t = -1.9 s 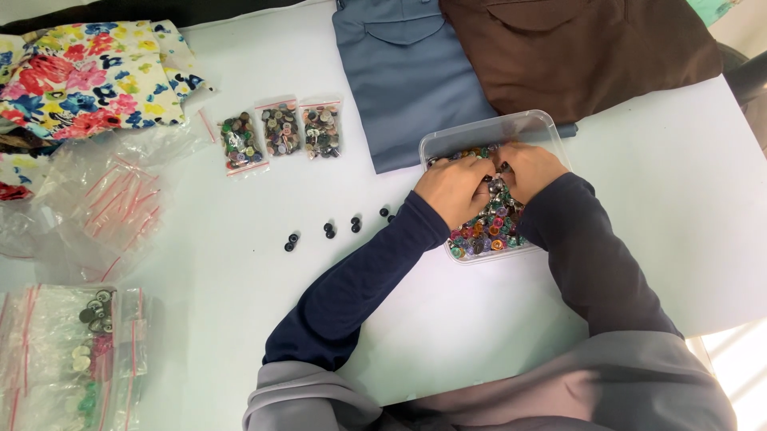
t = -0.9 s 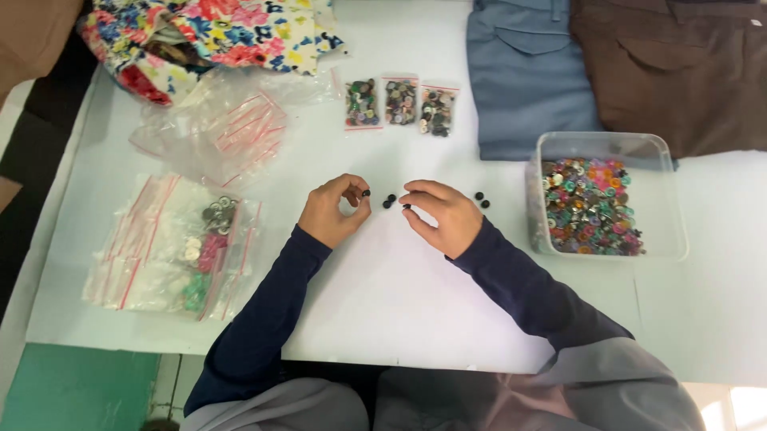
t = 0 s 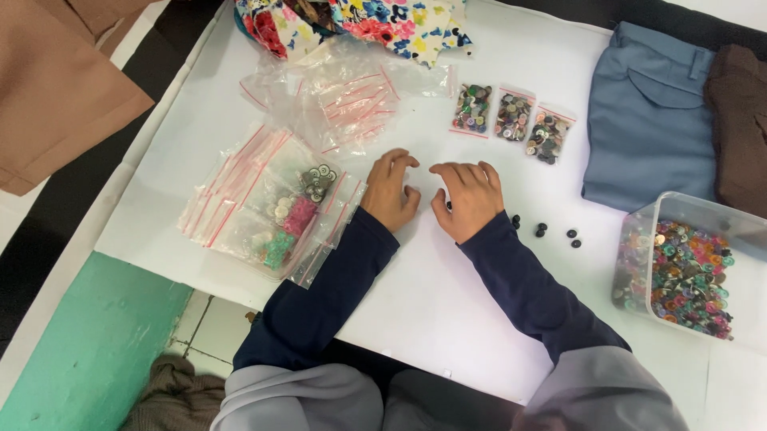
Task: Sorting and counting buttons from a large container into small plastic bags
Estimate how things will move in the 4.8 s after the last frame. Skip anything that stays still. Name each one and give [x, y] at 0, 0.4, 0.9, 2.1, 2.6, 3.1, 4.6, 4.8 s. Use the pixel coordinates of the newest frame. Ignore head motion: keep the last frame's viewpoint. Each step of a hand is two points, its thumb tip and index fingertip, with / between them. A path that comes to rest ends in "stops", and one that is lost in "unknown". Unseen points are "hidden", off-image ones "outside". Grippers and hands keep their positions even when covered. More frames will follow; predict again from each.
small clear zip bag with red seal: hidden hidden [390, 143] [438, 150] [447, 220] [445, 230] [410, 202] [403, 192]
pile of empty clear zip bags: [357, 105] [354, 108] [377, 125] [381, 142] stops
left hand: [409, 190]/[417, 164] [375, 155]/[356, 125] [417, 194]/[401, 170] [442, 197]/[425, 165] [449, 215]/[454, 206] [449, 217]/[435, 215] [410, 171]/[431, 172] [390, 157]/[416, 160]
right hand: [442, 192]/[433, 169] [374, 150]/[347, 107] [414, 183]/[386, 155] [460, 145]/[452, 141] [470, 213]/[464, 182] [466, 218]/[464, 210] [473, 185]/[464, 164] [443, 213]/[433, 196]

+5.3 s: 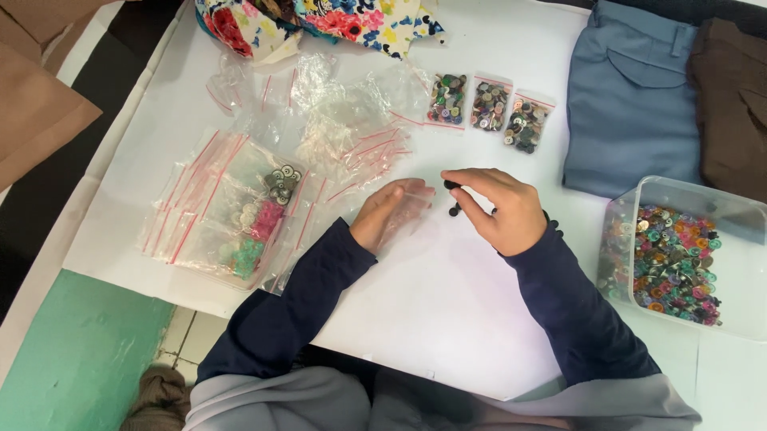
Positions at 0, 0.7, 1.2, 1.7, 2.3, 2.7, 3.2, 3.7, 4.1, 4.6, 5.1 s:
small clear zip bag with red seal: [405, 213] [397, 201] [440, 215] [481, 225] [465, 207] [471, 216] [476, 224] [472, 216] [481, 226] [480, 222] [474, 216]
pair of black buttons: [454, 210] [455, 209] [499, 196] [522, 204] hidden hidden hidden hidden hidden hidden hidden
pair of black buttons: [495, 216] [495, 216] [495, 216] [492, 214] [489, 211] [537, 187] hidden hidden hidden hidden hidden
pair of black buttons: [523, 220] [523, 220] [523, 220] [523, 220] [523, 220] [523, 220] [523, 220] [530, 207] [537, 194] hidden hidden
pair of black buttons: [556, 227] [556, 227] [556, 227] [556, 227] [556, 227] [556, 227] [556, 227] [556, 227] [556, 227] [548, 222] [537, 215]
left hand: [399, 186]/[419, 179] [388, 172]/[409, 168] [440, 190]/[459, 189] [486, 200]/[504, 202] [458, 172]/[486, 179] [467, 183]/[492, 187] [479, 195]/[501, 198] [468, 181]/[497, 190] [490, 207]/[505, 201] [482, 197]/[503, 198] [471, 182]/[500, 191]
right hand: [454, 190]/[444, 177] [454, 213]/[446, 196] [496, 202]/[489, 188] [526, 210]/[513, 196] [489, 221]/[490, 209] [530, 188]/[527, 180] [515, 202]/[505, 194] [521, 224]/[516, 214] [534, 201]/[535, 190] [548, 196]/[541, 184] [546, 222]/[544, 226]

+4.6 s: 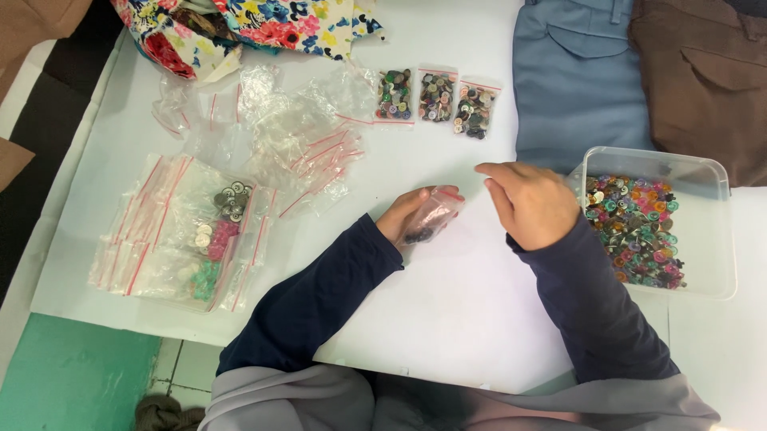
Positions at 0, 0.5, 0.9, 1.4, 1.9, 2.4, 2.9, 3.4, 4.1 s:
small clear zip bag with red seal: [433, 215] [428, 209] [432, 221] [419, 203] [446, 177] [438, 187] [442, 189] [441, 194] [448, 190]
pair of black buttons: [495, 206] [477, 202] [460, 198] hidden hidden hidden hidden hidden hidden
left hand: [429, 190]/[454, 188] [418, 176]/[451, 181] [435, 197]/[456, 194] [397, 170]/[429, 168] [437, 194]/[435, 179] [435, 203]/[430, 195] [444, 216]/[433, 199] [437, 218]/[427, 207] [443, 216]/[434, 200]
right hand: [488, 182]/[481, 171] [505, 206]/[503, 210] [457, 202]/[449, 191] [442, 192]/[455, 167] [454, 181]/[453, 179] [442, 203]/[441, 192] stops

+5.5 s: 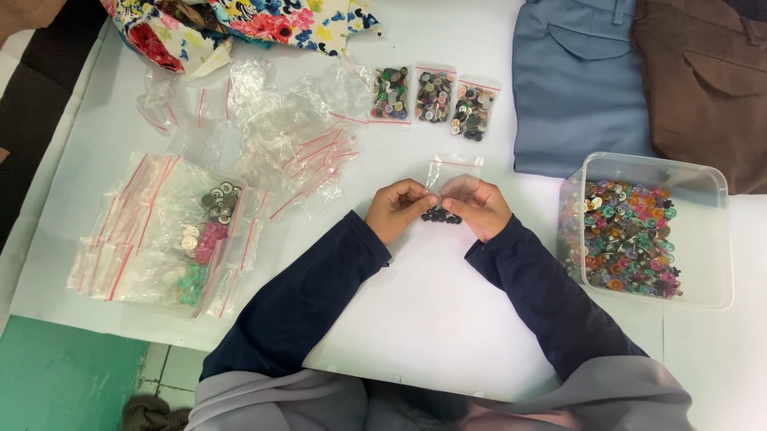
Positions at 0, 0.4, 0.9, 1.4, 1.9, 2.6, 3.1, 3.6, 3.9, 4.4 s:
small clear zip bag with red seal: [451, 189] [449, 191] [454, 185] [457, 184] [454, 185] [448, 188] [453, 181] [449, 181] [447, 182] [441, 203]
left hand: [436, 200]/[433, 196] [434, 199]/[431, 191] [436, 212]/[431, 204] [434, 204]/[432, 200] [432, 210]/[431, 201] [430, 197]/[428, 199] [433, 207]/[428, 195] [431, 208]/[428, 194] [428, 206]/[424, 194] [428, 219]/[420, 209]
right hand: [442, 204]/[443, 191] [441, 206]/[441, 193] [447, 201]/[448, 187] [449, 200]/[449, 185] [444, 200]/[447, 186] [440, 203]/[446, 188] [449, 187]/[449, 181] [444, 199]/[446, 186] stops

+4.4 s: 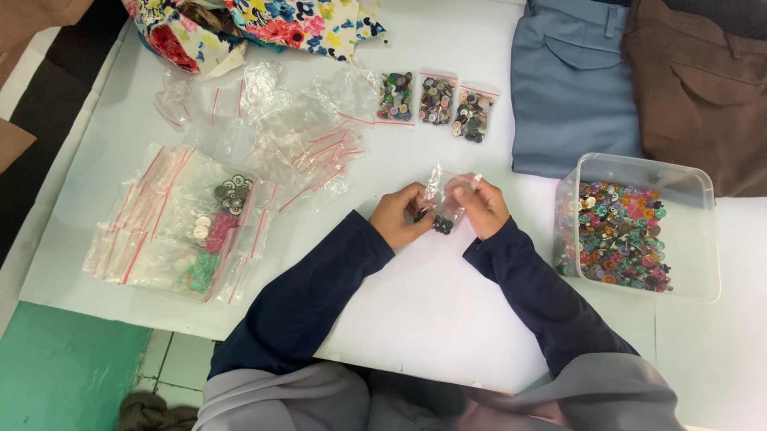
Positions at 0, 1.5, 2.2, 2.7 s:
small clear zip bag with red seal: [446, 200] [150, 238] [182, 222] [215, 214]
left hand: [433, 216]/[425, 206] [116, 239]/[123, 245] [153, 227]/[135, 217] [226, 247]/[214, 235]
right hand: [453, 192]/[445, 188] [150, 197]/[148, 211] [193, 202]/[175, 179] [238, 214]/[221, 194]

